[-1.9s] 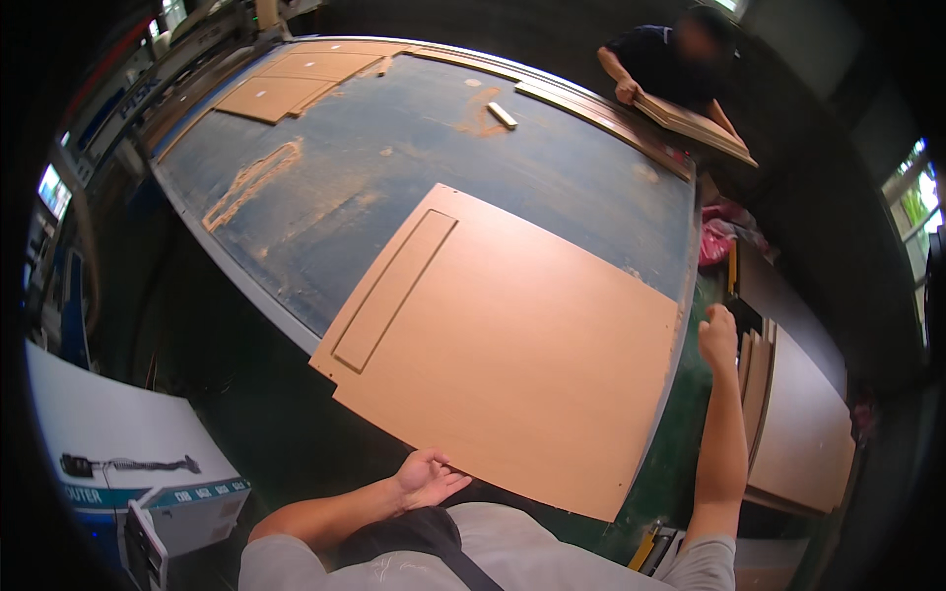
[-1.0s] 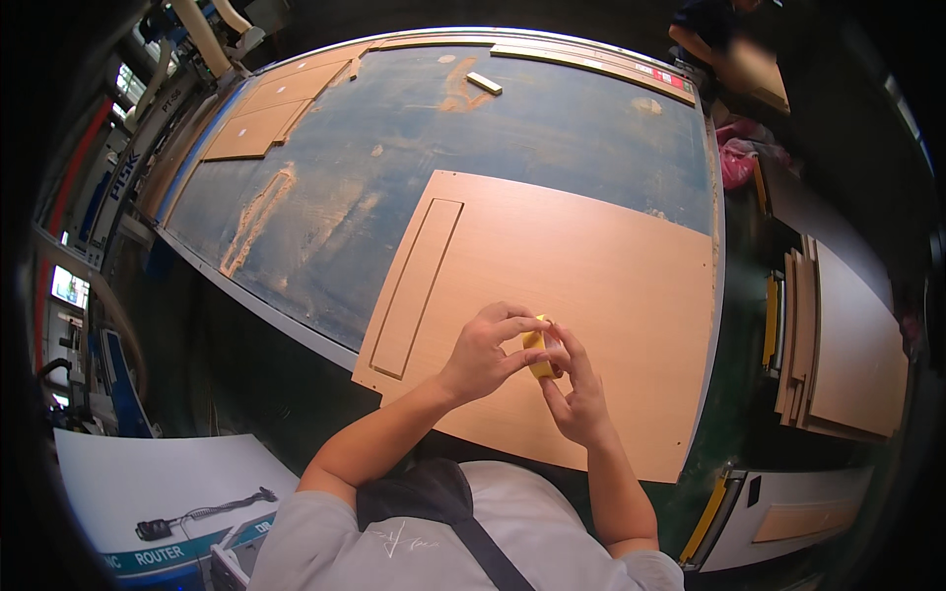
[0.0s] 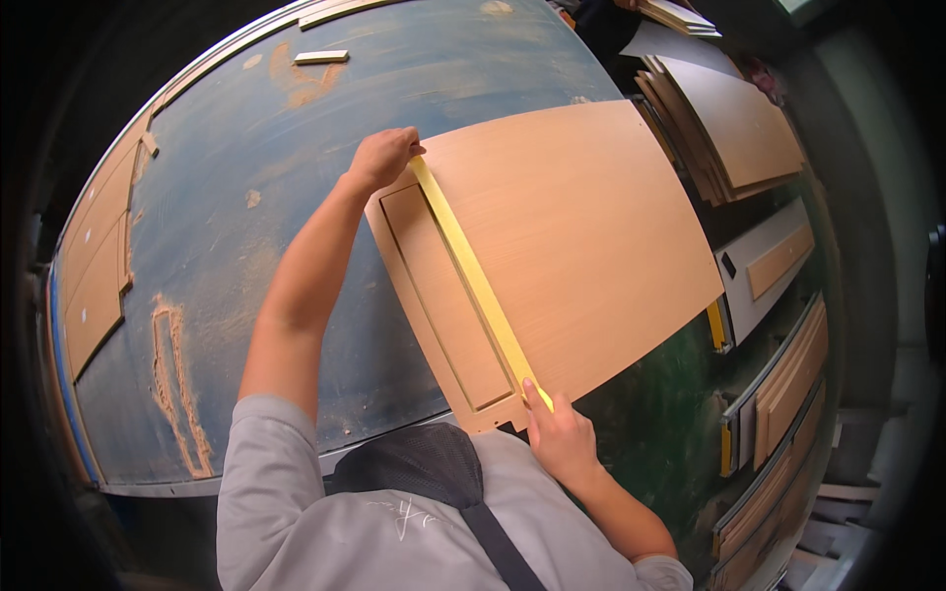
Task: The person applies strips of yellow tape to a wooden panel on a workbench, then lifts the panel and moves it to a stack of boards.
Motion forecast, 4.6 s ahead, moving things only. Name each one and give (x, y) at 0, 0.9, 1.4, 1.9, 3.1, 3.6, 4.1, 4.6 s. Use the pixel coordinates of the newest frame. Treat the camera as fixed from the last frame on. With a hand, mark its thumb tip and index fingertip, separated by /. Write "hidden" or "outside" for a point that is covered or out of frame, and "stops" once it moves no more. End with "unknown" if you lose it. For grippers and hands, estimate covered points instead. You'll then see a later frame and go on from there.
yellow tape roll: (541, 399) (520, 397) (520, 402) (479, 412) (483, 375) (476, 378) (483, 367) (483, 383)
left hand: (420, 147)/(408, 149) (424, 198)/(424, 159) (484, 416)/(513, 352) (496, 422)/(525, 374) (476, 333)/(470, 329) (390, 243)/(387, 205) (456, 331)/(460, 308) (423, 253)/(410, 252)
right hand: (533, 414)/(529, 378) (516, 416)/(516, 389) (521, 406)/(529, 404) (486, 418)/(497, 408) (477, 396)/(497, 332) (476, 399)/(489, 341) (478, 395)/(503, 335) (481, 401)/(485, 347)

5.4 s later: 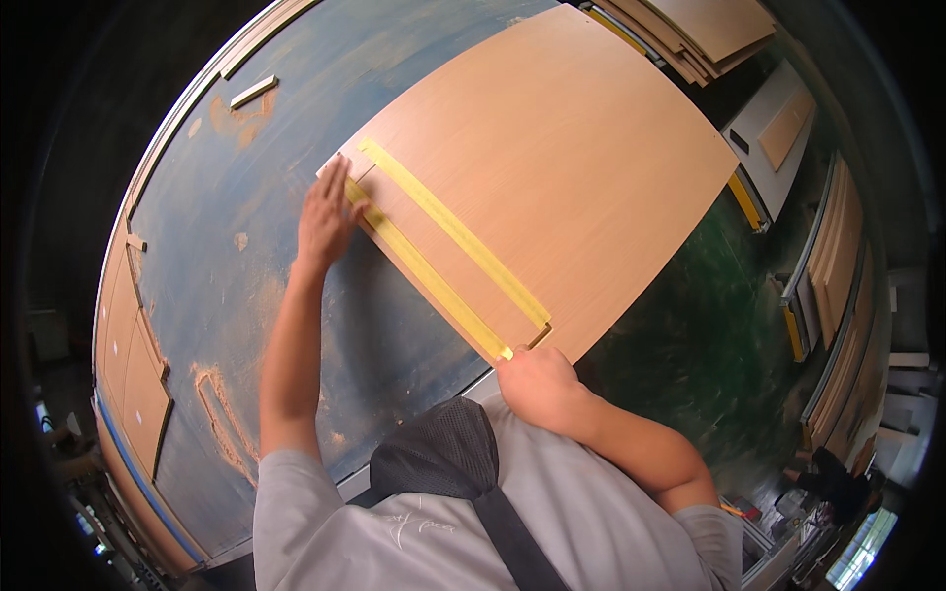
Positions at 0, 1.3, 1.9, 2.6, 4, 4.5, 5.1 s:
yellow tape roll: (508, 356) (537, 381) (547, 379) (534, 330) (543, 348) (535, 368) (524, 395)
left hand: (360, 200)/(336, 165) (532, 406)/(530, 353) (509, 393)/(515, 360) (510, 277)/(504, 280) (488, 341)/(489, 271) (538, 395)/(546, 337) (550, 395)/(565, 360)
right hand: (515, 382)/(519, 382) (532, 367)/(540, 372) (542, 402)/(537, 346) (539, 359)/(545, 283) (546, 364)/(563, 358) (561, 355)/(562, 350) (538, 406)/(538, 387)

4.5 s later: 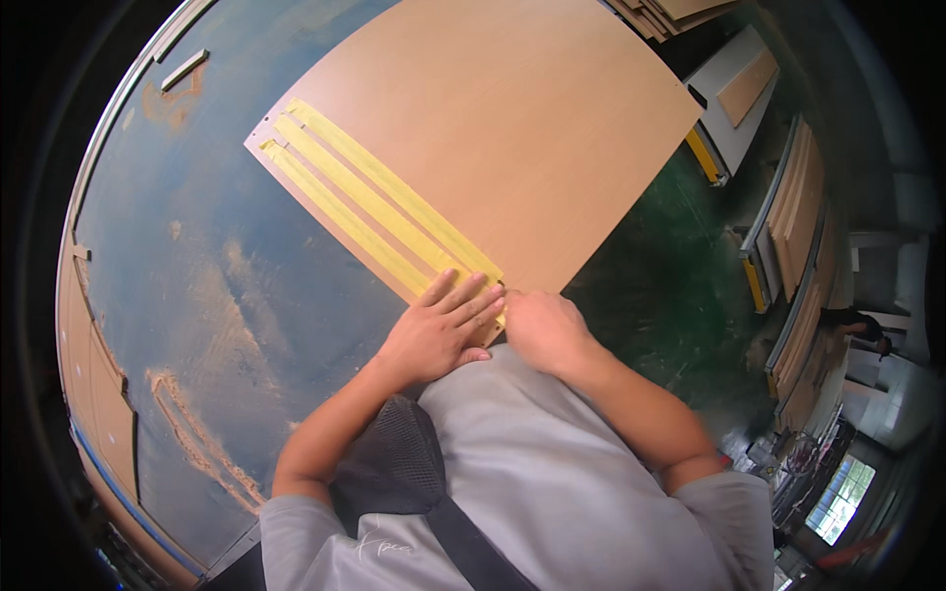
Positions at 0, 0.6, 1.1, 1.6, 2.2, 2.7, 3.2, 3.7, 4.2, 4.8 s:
yellow tape roll: (488, 333) (479, 363) (532, 332) (541, 272) (531, 261) (588, 222) (551, 231) (499, 245) (397, 155) (357, 100)
left hand: (494, 361)/(498, 298) (507, 361)/(520, 321) (508, 332)/(496, 326) (443, 303)/(435, 314) (490, 341)/(438, 299) (563, 304)/(519, 255) (544, 300)/(528, 255) (501, 244)/(474, 227) (290, 148)/(287, 155) (287, 168)/(265, 140)
right hand: (516, 317)/(516, 310) (494, 374)/(492, 354) (531, 357)/(497, 298) (566, 277)/(554, 272) (551, 264)/(554, 261) (530, 256)/(533, 253) (534, 328)/(531, 309) (519, 259)/(473, 193) (421, 160)/(376, 152) (367, 91)/(376, 96)

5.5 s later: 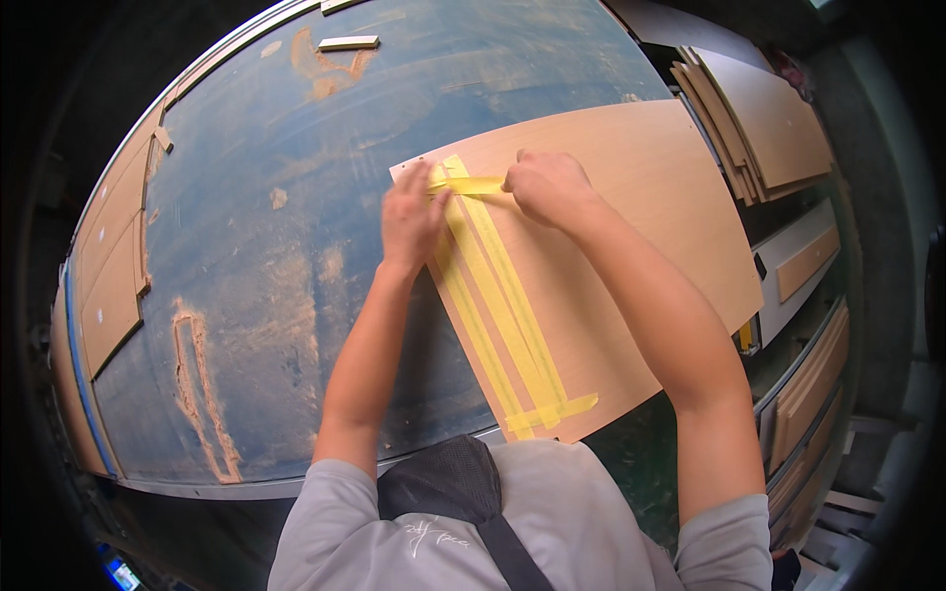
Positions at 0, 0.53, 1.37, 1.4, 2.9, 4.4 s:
large wooden panel: (584, 259) (584, 259) (584, 259) (584, 259) (584, 259) (546, 212)
yellow tape roll: (510, 185) (510, 183) (563, 202) (564, 202) (612, 467) hidden
left hand: (443, 192)/(421, 166) (394, 171)/(384, 180) (470, 231)/(446, 181) (478, 235)/(454, 183) (586, 329)/(583, 268) (453, 388)/(447, 382)
right hand: (524, 184)/(515, 187) (528, 187)/(524, 191) (506, 193)/(508, 194) (503, 193)/(505, 192) (603, 477)/(621, 433) (679, 471)/(686, 449)

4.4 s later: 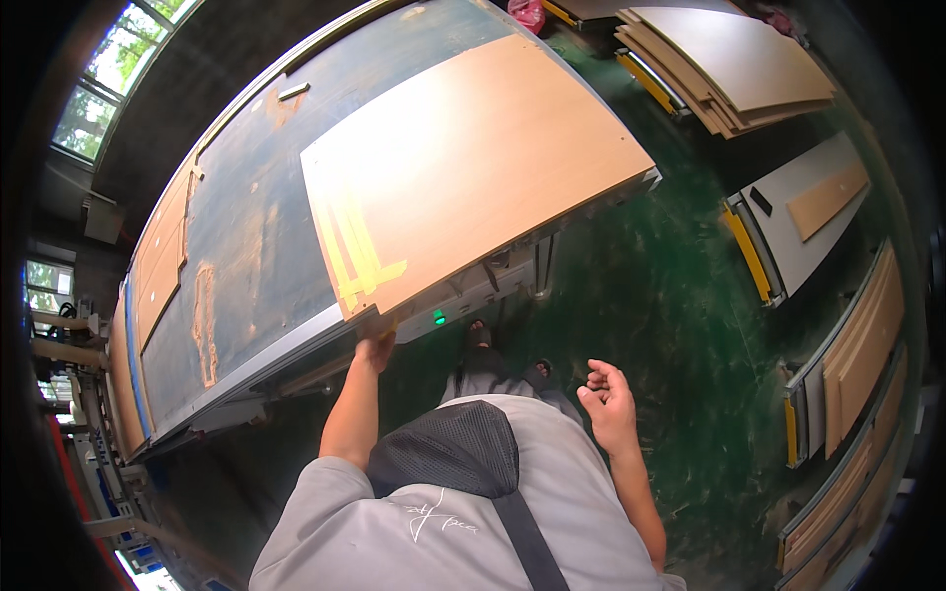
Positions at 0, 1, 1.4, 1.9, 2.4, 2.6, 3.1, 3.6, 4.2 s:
large wooden panel: (458, 170) (468, 180) (462, 182) (496, 249) (499, 243) (501, 242) (617, 197) (797, 312) (813, 480)
left hand: (378, 317)/(381, 318) (426, 303)/(437, 299) (420, 321)/(425, 313) (403, 392)/(418, 370) (406, 370)/(433, 353) (419, 320)/(448, 313) (566, 236)/(588, 252) (739, 274)/(736, 297) (837, 372)/(830, 378)
right hand: (580, 392)/(590, 364) (631, 153)/(646, 158) (642, 171)/(663, 175) (673, 280)/(677, 282) (635, 195)/(643, 224) (642, 211)/(653, 243) (764, 300)/(744, 320) (793, 472)/(777, 473) (748, 571)/(744, 561)

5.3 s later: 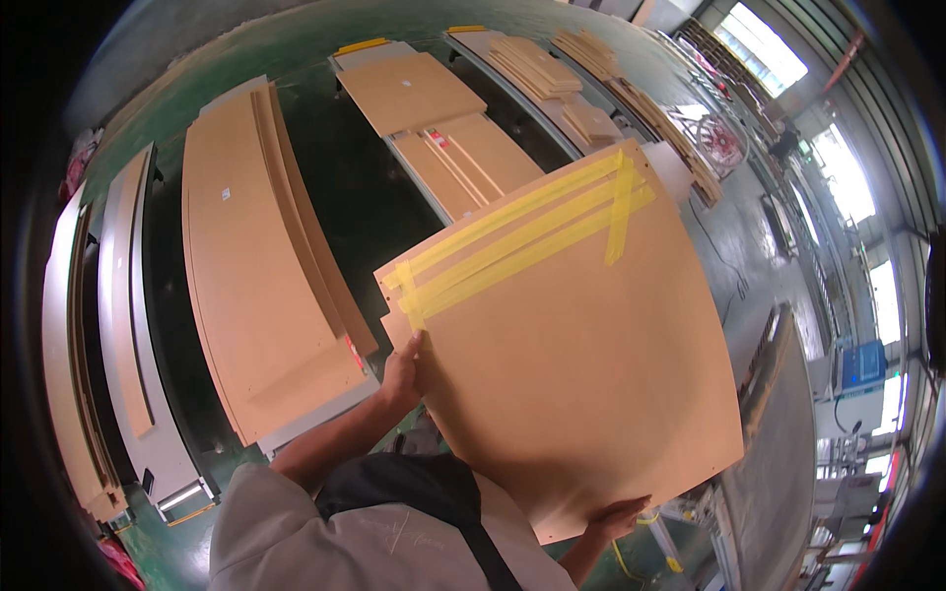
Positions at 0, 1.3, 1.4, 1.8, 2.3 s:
large wooden panel: (569, 347) (419, 96) (416, 93) (407, 88) (407, 84)
left hand: (419, 328)/(432, 329) (346, 75)/(346, 86) (350, 69)/(348, 77) (355, 61)/(355, 65) (349, 73)/(345, 75)
right hand: (647, 493)/(641, 495) (496, 121)/(490, 135) (483, 113)/(478, 128) (451, 98)/(451, 113) (437, 109)/(438, 122)

